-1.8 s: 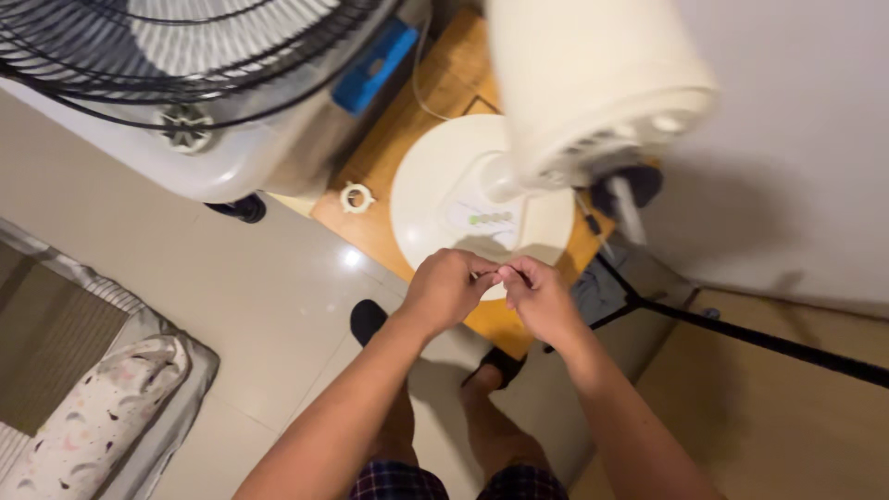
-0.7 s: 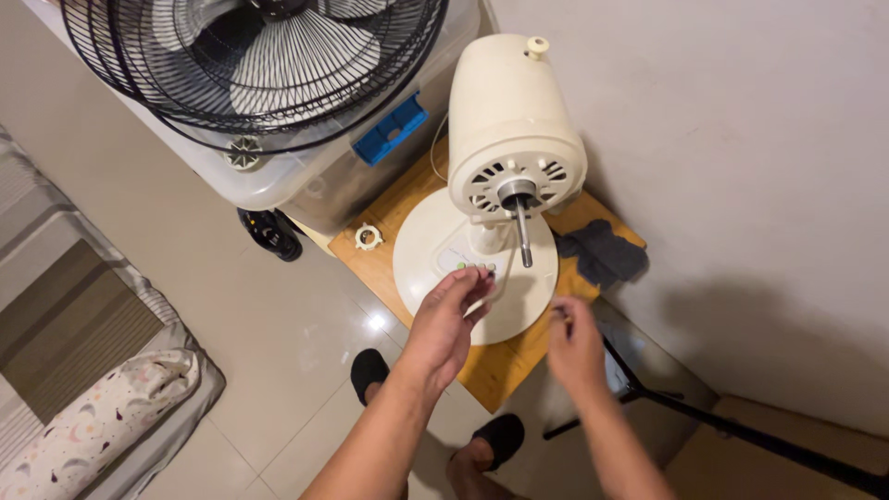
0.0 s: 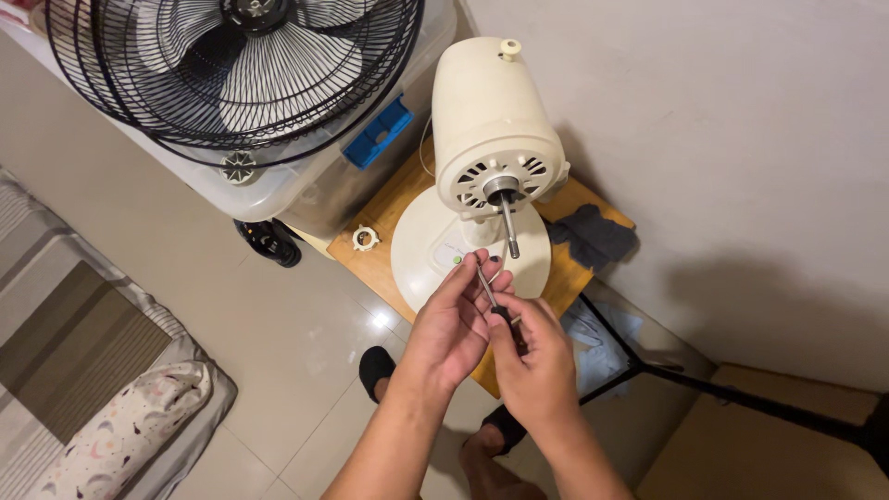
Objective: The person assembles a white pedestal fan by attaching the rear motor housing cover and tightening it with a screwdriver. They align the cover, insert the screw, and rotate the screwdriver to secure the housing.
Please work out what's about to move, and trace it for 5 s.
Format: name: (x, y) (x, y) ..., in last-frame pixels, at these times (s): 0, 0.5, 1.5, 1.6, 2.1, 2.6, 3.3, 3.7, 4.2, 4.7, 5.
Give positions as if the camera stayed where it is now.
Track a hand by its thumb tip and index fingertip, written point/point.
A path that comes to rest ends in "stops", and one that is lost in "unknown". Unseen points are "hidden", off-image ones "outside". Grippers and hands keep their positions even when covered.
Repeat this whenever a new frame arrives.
black-handled screwdriver: (501, 314) (488, 295) (517, 182) (511, 176) (533, 208) (576, 99) (591, 22) (591, 10) (587, 35) (470, 261) (460, 242)
white pedestal fan body: (483, 211) (483, 211) (483, 211) (483, 211) (483, 211) (491, 133) (482, 137) (484, 143) (489, 141) (487, 159) (487, 159)
round white vented motor cover: (501, 175) (501, 175) (501, 175) (501, 175) (501, 175) (501, 175) (532, 34) (532, 37) (533, 43) (520, 95) (520, 95)
small metal screw: (478, 265) (472, 251) (500, 102) (498, 94) hidden hidden hidden hidden hidden hidden (450, 211)
left hand: (465, 259)/(482, 256) (461, 244)/(478, 242) (492, 83)/(510, 90) (488, 78)/(508, 87) (446, 65)/(458, 66) outside outside outside outside (415, 189)/(431, 190) (437, 203)/(456, 206)
right hand: (493, 319)/(494, 296) (483, 308)/(486, 285) (500, 200)/(521, 158) (500, 194)/(520, 154) (511, 203)/(525, 179) (470, 113)/(628, 47) (437, 66)/outside (437, 66)/(626, 1) (445, 89)/(631, 37) (459, 268)/(468, 251) (457, 274)/(472, 248)

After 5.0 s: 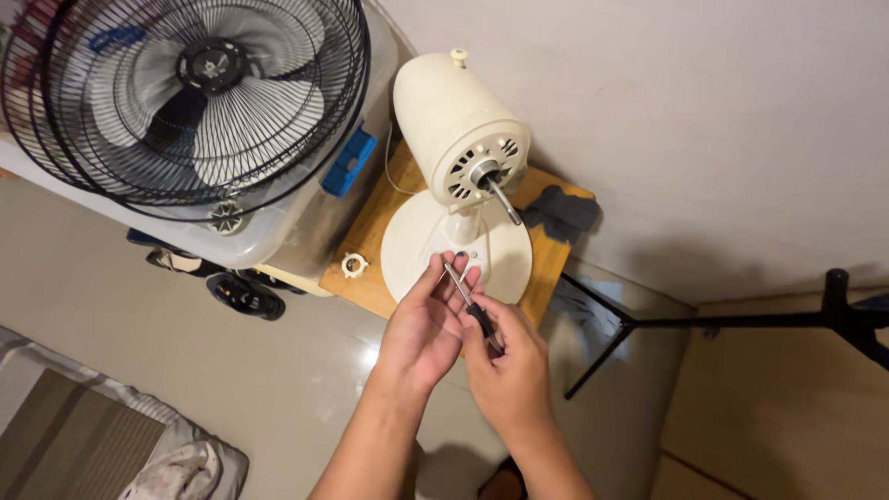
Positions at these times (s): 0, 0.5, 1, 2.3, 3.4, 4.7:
black-handled screwdriver: (475, 308) (487, 300) (500, 285) (489, 222) (486, 231) (478, 224)
small metal screw: (446, 264) (466, 255) hidden (460, 181) hidden hidden
left hand: (433, 262)/(449, 258) (453, 251)/(469, 250) (476, 228)/(490, 229) (452, 186)/(452, 205) (468, 201)/(487, 207) (400, 129)/(384, 139)
right hand: (469, 322)/(476, 296) (482, 314)/(489, 287) (493, 294)/(512, 276) (484, 234)/(496, 214) (491, 252)/(504, 247) (470, 239)/(483, 232)

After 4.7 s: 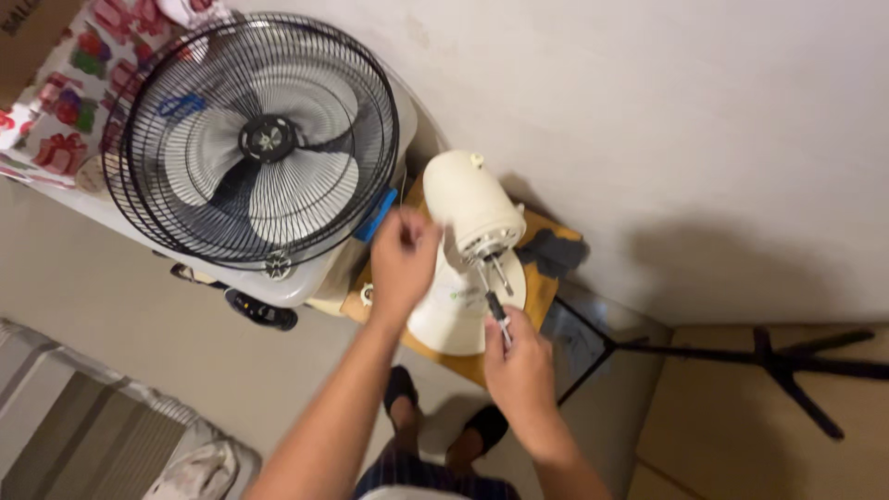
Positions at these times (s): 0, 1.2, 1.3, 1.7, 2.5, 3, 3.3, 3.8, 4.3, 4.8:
left hand: (438, 225)/(424, 228) (497, 189)/(443, 151) (496, 189)/(444, 152) (496, 189)/(446, 151) (498, 191)/(446, 152) (497, 190)/(446, 151) (451, 285)/(456, 171) (451, 265)/(471, 154) (455, 260)/(479, 157) (447, 273)/(476, 155)
right hand: (488, 317)/(498, 309) (476, 304)/(493, 303) (477, 307)/(496, 306) (481, 303)/(498, 305) (481, 303)/(489, 306) (492, 301)/(479, 309) (488, 303)/(478, 311) (489, 301)/(478, 311) (483, 304)/(486, 305) (480, 303)/(485, 306)

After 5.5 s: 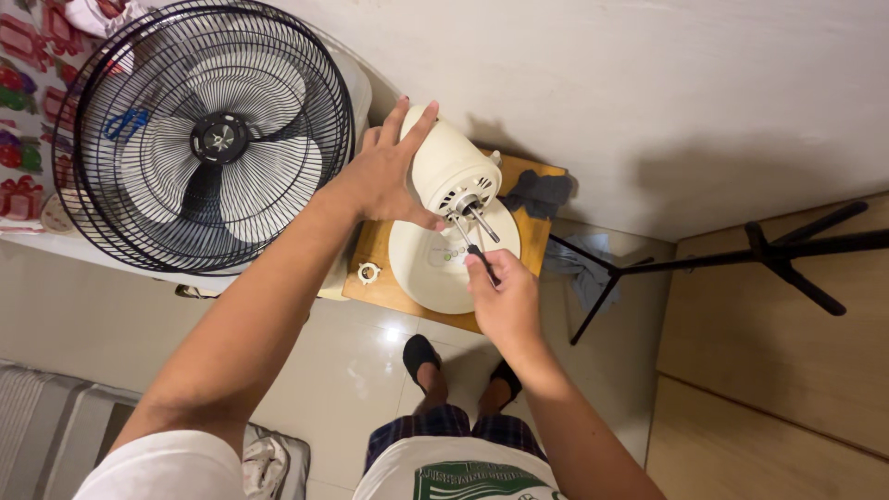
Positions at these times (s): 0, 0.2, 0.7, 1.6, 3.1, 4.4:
black-handled screwdriver: (476, 253) (473, 249) (481, 250) (482, 253) (507, 171) (515, 184)
left hand: (436, 236)/(432, 103) (437, 234)/(432, 104) (447, 225)/(391, 119) (456, 207)/(463, 221) (425, 206)/(394, 180) (443, 233)/(409, 208)
right hand: (470, 259)/(472, 264) (476, 257)/(470, 272) (474, 259)/(482, 256) (476, 263)/(487, 256) (493, 179)/(487, 170) (496, 196)/(502, 169)

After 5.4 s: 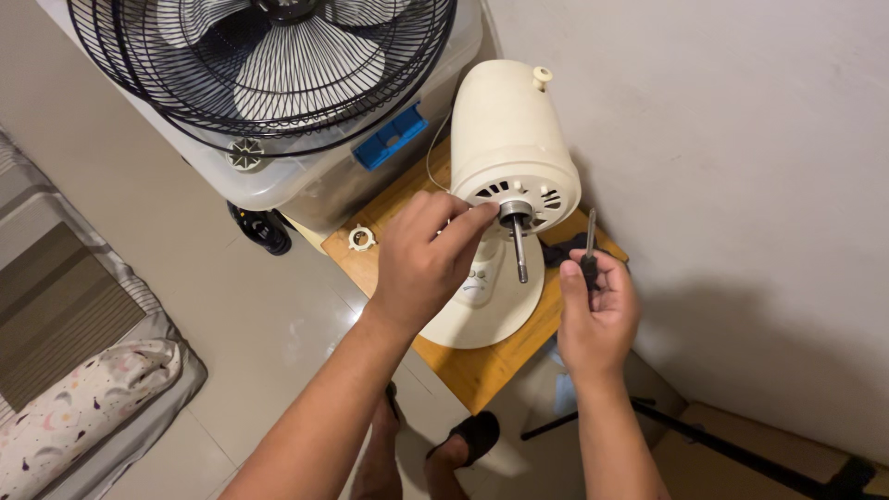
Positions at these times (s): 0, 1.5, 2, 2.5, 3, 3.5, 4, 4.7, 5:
black-handled screwdriver: (589, 261) (607, 272) (564, 352) (541, 366) (694, 225) (623, 241) (613, 249) (596, 245) (596, 243)
round white vented motor cover: (518, 201) (518, 201) (518, 201) (518, 201) (547, 203) (534, 219) (533, 219) stops
left hand: (485, 223)/(490, 209) (504, 265)/(494, 255) (489, 327)/(486, 323) (511, 349)/(507, 338) (497, 274)/(464, 122) (495, 272)/(472, 120) (495, 252)/(477, 115) (498, 256)/(476, 127) (493, 251)/(475, 124)
right hand: (568, 267)/(576, 257) (584, 276)/(584, 263) (525, 317)/(546, 306) (516, 330)/(521, 323) (656, 197)/(651, 179) (591, 223)/(586, 196) (587, 231)/(584, 202) (572, 223)/(569, 203) (572, 224)/(573, 200)

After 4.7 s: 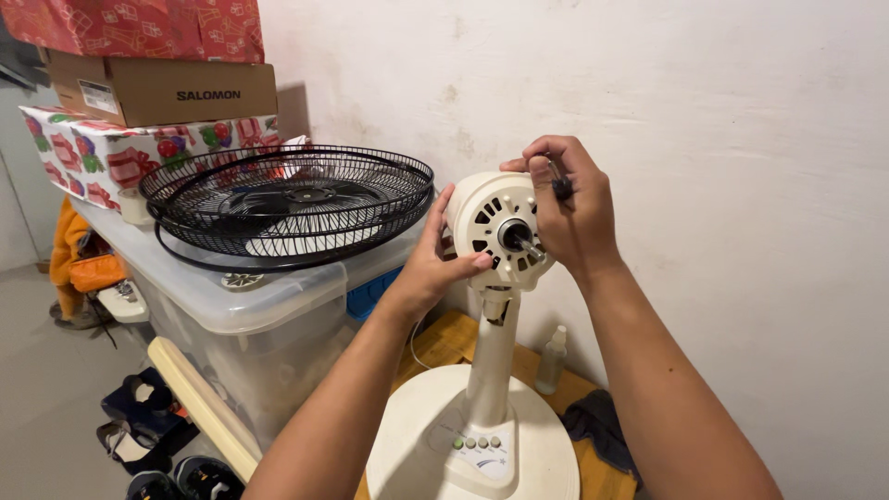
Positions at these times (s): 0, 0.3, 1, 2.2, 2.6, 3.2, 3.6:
black-handled screwdriver: (560, 185) (559, 184) (563, 188) (580, 226) (581, 238) (587, 317) (637, 223)
left hand: (487, 263)/(451, 188) (481, 258)/(450, 185) (479, 255)/(451, 184) (462, 251)/(449, 186) stops
right hand: (533, 157)/(528, 159) (534, 157)/(530, 156) (541, 159)/(535, 158) (558, 192)/(556, 188) (558, 199)/(560, 194) (533, 285)/(532, 266) (547, 230)/(547, 215)

